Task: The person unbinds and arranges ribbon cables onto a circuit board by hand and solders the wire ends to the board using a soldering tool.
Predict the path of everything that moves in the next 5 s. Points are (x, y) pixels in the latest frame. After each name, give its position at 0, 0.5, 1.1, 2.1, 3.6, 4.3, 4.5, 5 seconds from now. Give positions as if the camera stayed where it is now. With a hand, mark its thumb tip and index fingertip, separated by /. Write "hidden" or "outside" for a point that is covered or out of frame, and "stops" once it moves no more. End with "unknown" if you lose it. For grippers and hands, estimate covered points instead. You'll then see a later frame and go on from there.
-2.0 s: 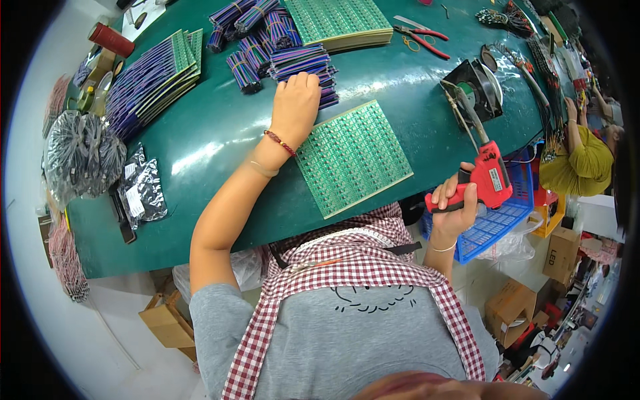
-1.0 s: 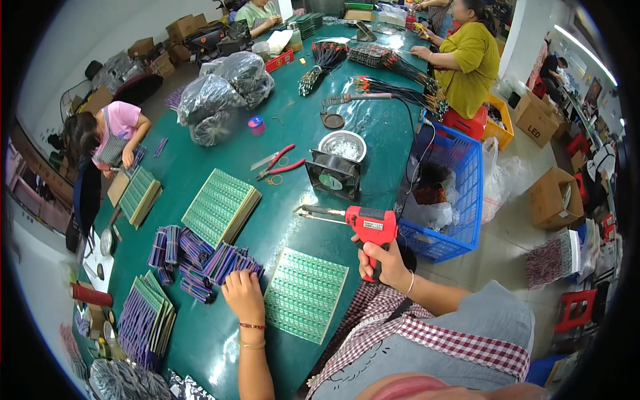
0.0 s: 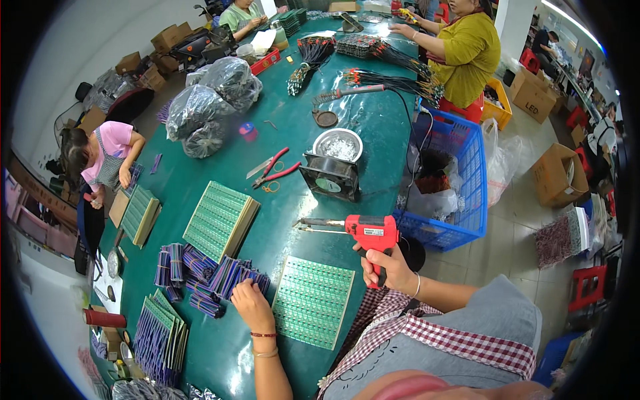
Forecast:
red soldering gun: (371, 232) (373, 232) (385, 235) (313, 337) (355, 273) (340, 293) stops
left hand: (255, 284)/(252, 282) (258, 284)/(254, 286) (248, 285)/(247, 282) (312, 357)/(308, 362) (280, 342)/(276, 341) (278, 337)/(275, 329) stops
right hand: (368, 253)/(355, 247) (370, 253)/(359, 247) (382, 258)/(367, 250) (313, 361)/(312, 346) (359, 296)/(346, 285) (346, 318)/(350, 313) (350, 318)/(349, 309) (353, 323)/(352, 314)

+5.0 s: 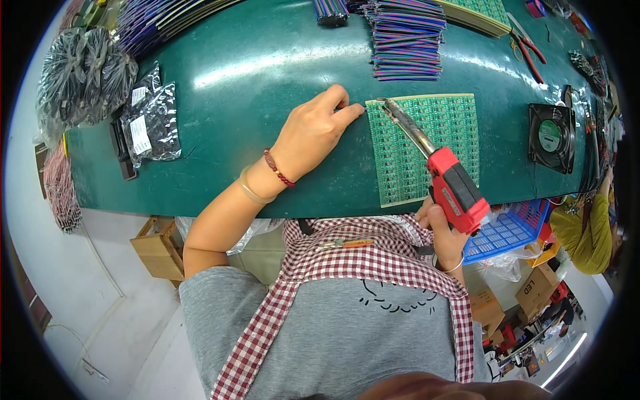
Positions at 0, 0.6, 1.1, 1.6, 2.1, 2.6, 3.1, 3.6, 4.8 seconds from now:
red soldering gun: (455, 187) (449, 190) (453, 190) (447, 190) (448, 192) (452, 191) (458, 191) (503, 194) (526, 208)
left hand: (345, 118)/(359, 110) (348, 119)/(358, 110) (346, 120)/(358, 112) (347, 120)/(357, 114) (344, 118)/(361, 111) (348, 121)/(356, 114) (347, 122)/(356, 114) (353, 117)/(361, 109) (425, 100)/(425, 91)
right hand: (420, 211)/(425, 202) (418, 208)/(421, 202) (422, 210)/(424, 203) (418, 209)/(420, 203) (420, 208)/(420, 203) (423, 207)/(422, 207) (427, 208)/(429, 201) (481, 204)/(477, 179) (509, 211)/(505, 188)

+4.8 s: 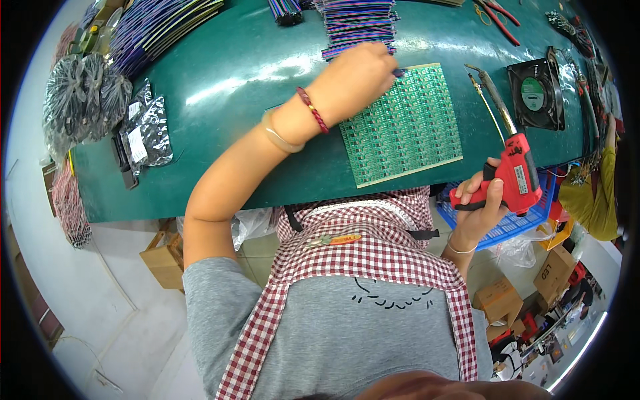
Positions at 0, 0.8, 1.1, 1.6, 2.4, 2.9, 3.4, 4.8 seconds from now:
red soldering gun: (518, 173) (526, 174) (528, 176) (524, 172) (470, 175) (433, 165) (432, 171) (436, 174)
multicolored ribbon cable: hidden hidden hidden (394, 87) (305, 103) (309, 105) stops
small bunch of multicolored ribbon cables: (385, 73) (394, 104) (399, 101) (388, 103) stops
left hand: (391, 78)/(390, 69) (400, 111)/(398, 101) (406, 106)/(396, 102) (395, 90)/(388, 87) (312, 104)/(312, 99) (321, 111)/(328, 102) (321, 114)/(328, 104) (326, 110)/(331, 103)
right hand: (499, 179)/(493, 156) (507, 179)/(500, 156) (509, 180)/(503, 158) (504, 178)/(496, 154) (447, 194)/(442, 164) (406, 187)/(406, 189) (404, 193)/(404, 184) (408, 199)/(406, 191)

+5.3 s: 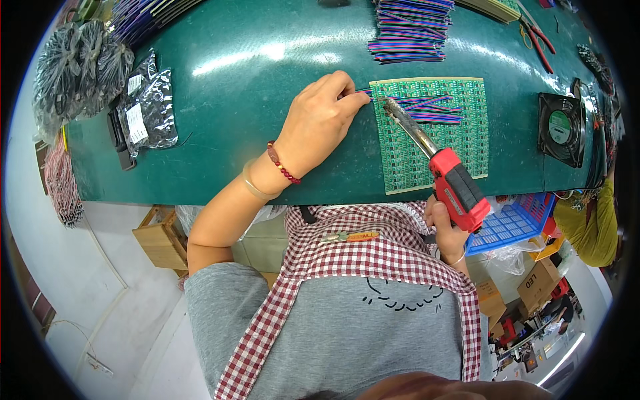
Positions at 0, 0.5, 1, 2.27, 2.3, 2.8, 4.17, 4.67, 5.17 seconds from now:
red soldering gun: (458, 186) (460, 185) (461, 186) (529, 201) (529, 200) (478, 188) (455, 186) stops
multicolored ribbon cable: (341, 99) (342, 98) (342, 98) (325, 100) (325, 100) hidden hidden hidden hidden
multicolored ribbon cable: hidden hidden hidden (426, 91) (426, 91) (346, 107) stops
left hand: (357, 105)/(365, 98) (357, 105)/(365, 98) (358, 104)/(365, 98) (431, 89)/(425, 79) (431, 87)/(424, 77) (358, 113)/(359, 108) (358, 111)/(364, 105) stops
right hand: (429, 205)/(427, 197) (431, 206)/(429, 194) (431, 207)/(429, 200) (510, 204)/(507, 180) (510, 204)/(507, 179) (455, 205)/(451, 177) (427, 207)/(425, 194) (431, 208)/(427, 200) (429, 204)/(428, 199)

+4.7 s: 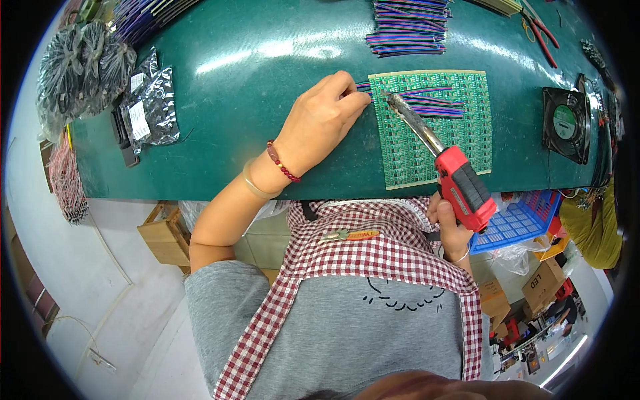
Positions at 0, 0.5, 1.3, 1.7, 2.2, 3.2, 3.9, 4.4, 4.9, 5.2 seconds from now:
red soldering gun: (463, 185) (458, 186) (456, 183) (464, 188) (473, 188) (586, 196) (465, 192) (456, 189) stops
multicolored ribbon cable: (343, 99) (343, 98) (343, 99) (344, 99) (344, 99) (327, 97) (345, 100) stops
right hand: (434, 205)/(430, 197) (432, 201)/(431, 196) (428, 202)/(428, 193) (434, 205)/(432, 198) (446, 204)/(440, 197) (581, 190)/(577, 182) (438, 207)/(441, 183) (426, 203)/(428, 201) stops

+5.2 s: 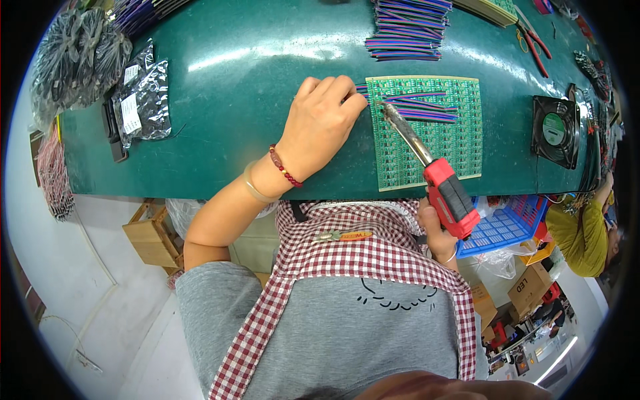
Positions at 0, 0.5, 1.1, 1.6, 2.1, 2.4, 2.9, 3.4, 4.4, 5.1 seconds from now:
red soldering gun: (449, 195) (445, 193) (448, 194) (455, 197) (500, 203) (522, 214) (483, 198) (446, 195) (444, 201) (448, 202)
multicolored ribbon cable: (342, 102) (342, 102) (342, 102) (343, 103) (331, 102) (324, 102) hidden hidden hidden hidden
multicolored ribbon cable: hidden hidden hidden hidden hidden (425, 93) (343, 105) stops
left hand: (354, 107)/(356, 107) (356, 108)/(356, 105) (354, 108)/(355, 109) (355, 110)/(353, 112) (366, 111)/(367, 109) (430, 89)/(428, 83) (360, 105)/(358, 99) (358, 119)/(356, 115) stops
right hand: (416, 209)/(419, 200) (415, 210)/(417, 202) (417, 209)/(419, 202) (424, 209)/(430, 187) (471, 204)/(476, 180) (499, 212)/(503, 189) (456, 212)/(453, 180) (418, 210)/(422, 190) (413, 215)/(415, 204) (415, 215)/(417, 204)

